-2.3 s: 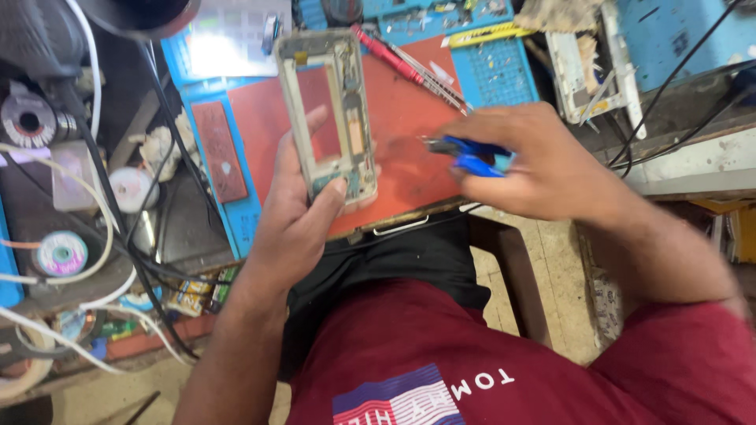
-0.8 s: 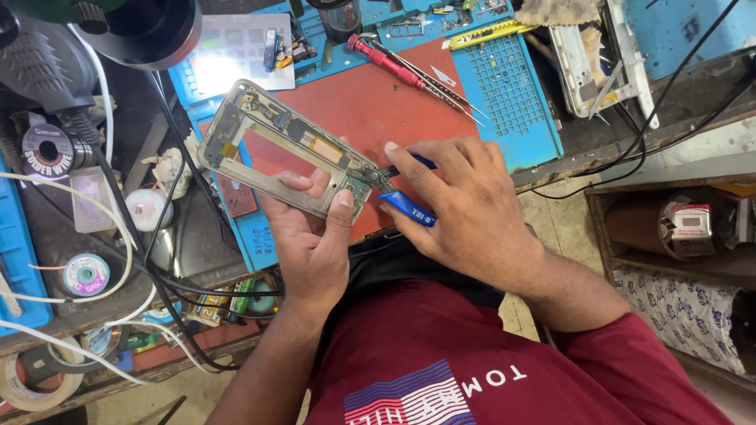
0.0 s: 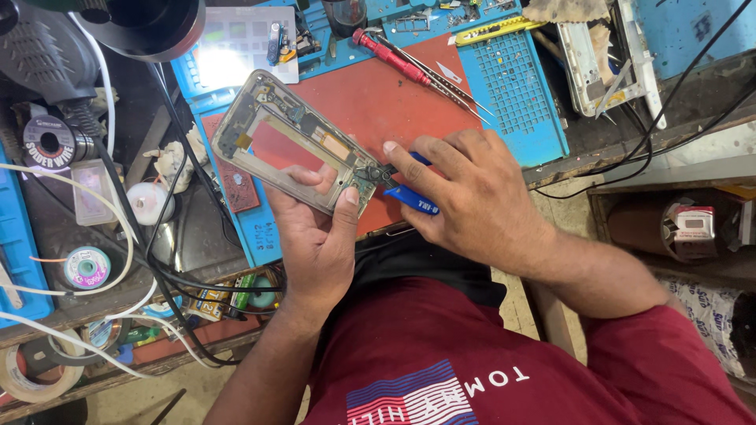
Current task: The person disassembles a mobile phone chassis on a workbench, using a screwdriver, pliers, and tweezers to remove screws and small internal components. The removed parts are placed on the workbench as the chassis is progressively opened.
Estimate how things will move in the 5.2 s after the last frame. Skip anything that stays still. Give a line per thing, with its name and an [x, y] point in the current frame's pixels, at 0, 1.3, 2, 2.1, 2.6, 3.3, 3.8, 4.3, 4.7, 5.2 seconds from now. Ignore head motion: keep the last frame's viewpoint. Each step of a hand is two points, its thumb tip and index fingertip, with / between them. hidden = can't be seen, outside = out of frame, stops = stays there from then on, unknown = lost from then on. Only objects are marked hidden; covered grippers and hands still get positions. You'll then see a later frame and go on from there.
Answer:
silver phone chassis: [297, 146] [312, 141] [315, 142] [316, 142] [319, 143] [318, 139] [318, 138] [297, 156] [203, 199] [195, 206]
blue-handled cutting pliers: [404, 184] [413, 191] [409, 183] [409, 182] [407, 174] [409, 174] [428, 175] [503, 104] [549, 55] [549, 55]
small teal circuit board: [359, 189] [364, 193] [368, 197] [369, 196] [370, 197] [368, 195] [367, 194] [347, 207] [290, 235] [286, 236]
left hand: [352, 194]/[316, 176] [359, 196]/[352, 157] [356, 194]/[324, 148] [356, 195]/[325, 147] [357, 194]/[328, 145] [358, 189]/[326, 144] [360, 193]/[373, 166] [343, 203]/[296, 151] [288, 229]/[216, 197] [280, 235]/[204, 205]
right hand: [400, 205]/[390, 149] [412, 202]/[398, 158] [406, 196]/[389, 148] [406, 197]/[388, 149] [424, 177]/[390, 146] [425, 177]/[414, 141] [434, 181]/[428, 159] [483, 122]/[508, 73] [475, 81]/[492, 59] [461, 106]/[465, 85]

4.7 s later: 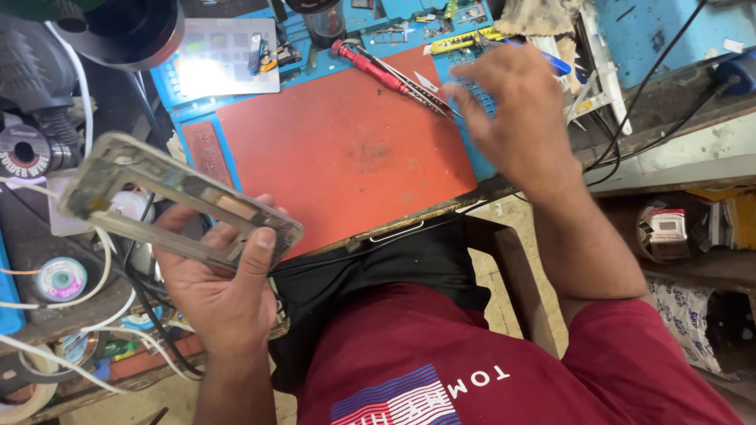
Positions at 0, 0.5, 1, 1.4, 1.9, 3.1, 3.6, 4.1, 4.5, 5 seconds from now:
silver phone chassis: [183, 205] [175, 212] [181, 220] [201, 217] [201, 231] [197, 226] [116, 276] [272, 198] [301, 180] [323, 174]
metal tweezers: [416, 86] [416, 86] [449, 85] [395, 147] [408, 176] [400, 206] [434, 129] [400, 162] [499, 129] [469, 244]
small teal circuit board: [272, 240] [267, 241] [268, 251] [283, 250] [285, 262] [275, 259] [228, 298] [310, 257] [330, 244] [346, 241]
small square camera module: hidden hidden hidden hidden hidden hidden hidden [314, 248] [336, 235] [350, 231]
left hand: [270, 234]/[197, 203] [261, 241]/[185, 211] [262, 251]/[188, 218] [275, 251]/[207, 215] [274, 265]/[204, 227] [270, 265]/[189, 216] [229, 303]/[108, 250] [257, 245]/[237, 165] [267, 219]/[279, 145] [277, 210]/[303, 138]
right hand: [449, 90]/[464, 69] [437, 113]/[440, 93] [476, 119]/[473, 99] [422, 189]/[420, 163] [442, 215]/[441, 192] [448, 232]/[448, 219] [427, 192]/[432, 175] [423, 188]/[430, 179] [460, 184]/[472, 164] [427, 245]/[440, 235]

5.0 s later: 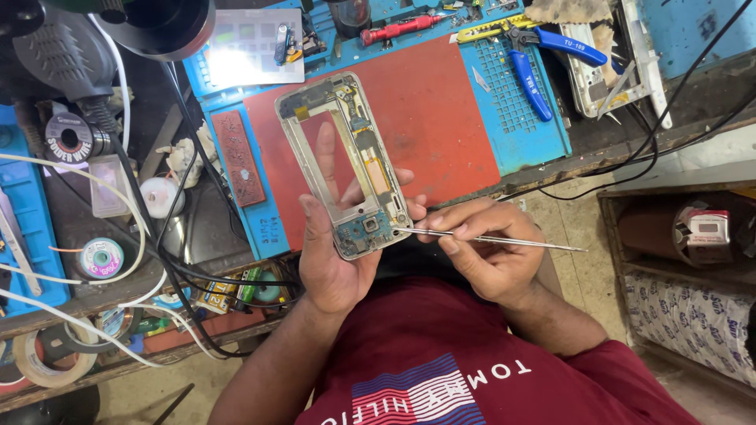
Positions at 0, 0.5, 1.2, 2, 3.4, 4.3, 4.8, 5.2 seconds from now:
silver phone chassis: [344, 165] [359, 168] [332, 161] [295, 184] [305, 187] [302, 171] stops
metal tweezers: [490, 240] [467, 240] [530, 203] hidden [468, 87] stops
small teal circuit board: [365, 233] [369, 234] [365, 229] [402, 140] [396, 139] [394, 159] [382, 173] [382, 175]
left hand: [298, 201]/[325, 129] [313, 195]/[346, 130] [346, 200]/[311, 127] [253, 246]/[270, 148] [311, 212]/[275, 156] [398, 168]/[386, 128] [380, 186]/[374, 159] [381, 185]/[375, 163]
right hand: [447, 239]/[461, 230] [446, 252]/[462, 240] [476, 209]/[475, 197] [424, 124]/[424, 100] [402, 164]/[408, 109] [412, 175]/[419, 129] [409, 186]/[431, 130] [412, 187]/[444, 137]

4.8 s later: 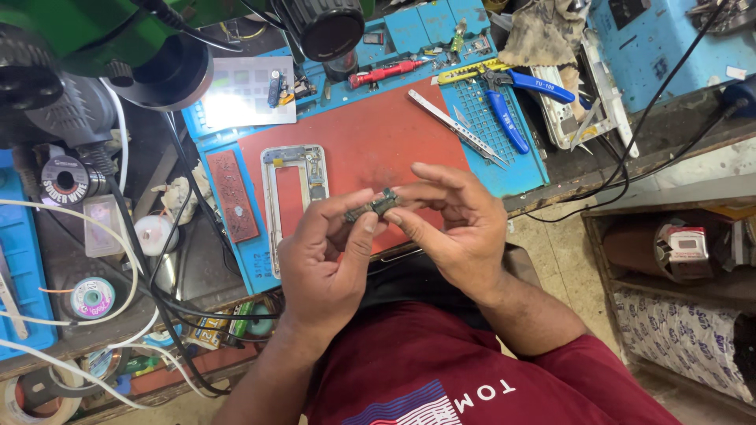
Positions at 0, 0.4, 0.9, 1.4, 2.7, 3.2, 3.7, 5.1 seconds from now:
small teal circuit board: [373, 207] [374, 208] [400, 218] [384, 214] hidden hidden hidden [383, 189]
left hand: [372, 220]/[366, 194] [373, 219]/[367, 199] [383, 234]/[377, 221] [378, 225]/[377, 202] unknown
right hand: [400, 219]/[418, 166] [402, 218]/[431, 172] [414, 225]/[427, 171] [405, 225]/[409, 166] unknown

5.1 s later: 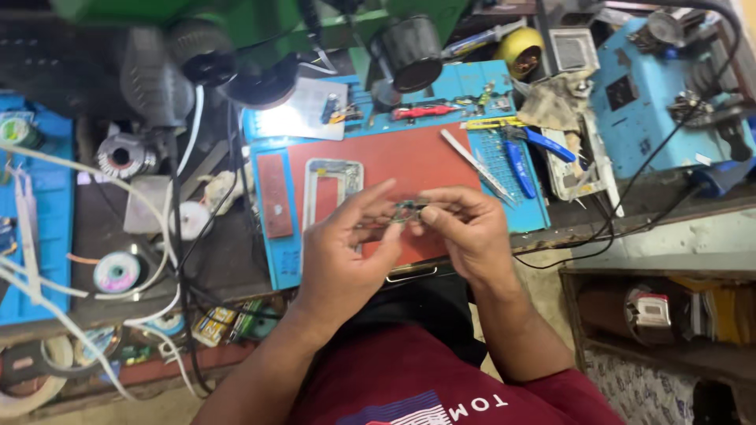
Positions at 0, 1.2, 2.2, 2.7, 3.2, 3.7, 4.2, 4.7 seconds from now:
small teal circuit board: [408, 213] [394, 210] [376, 229] [312, 199] [340, 213] [349, 192] [345, 197] [360, 240]
left hand: [398, 230]/[391, 180] [391, 229]/[380, 193] [385, 226]/[382, 202] [310, 218]/[293, 172] [329, 218]/[325, 187] [338, 207]/[339, 178] [336, 207]/[337, 181] [334, 248]/[332, 228]
right hand: [429, 213]/[426, 195] [400, 216]/[407, 193] [453, 266]/[465, 262] unknown

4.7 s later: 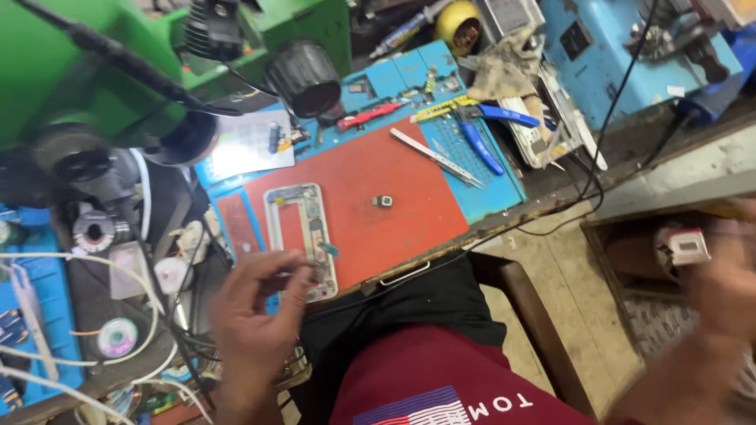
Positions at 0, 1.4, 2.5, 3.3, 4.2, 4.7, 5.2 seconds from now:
silver phone chassis: [300, 243] [307, 207] [299, 209] stops
small teal circuit board: [319, 260] [361, 236] stops
small square camera module: [383, 201] [390, 204] [370, 213] [368, 227] [368, 228] [391, 204] [395, 160]
left hand: [303, 270]/[296, 252] [318, 241]/[301, 183] [363, 218]/[360, 201] [359, 225]/[351, 201] [356, 238]/[351, 214] [354, 246]/[327, 209] [316, 249]/[262, 196]
right hand: [699, 233]/[726, 216] [395, 213]/[394, 184] [381, 222]/[378, 205] [377, 230]/[374, 210] [383, 240]/[388, 181] [401, 212]/[400, 177] [377, 251]/[365, 210]

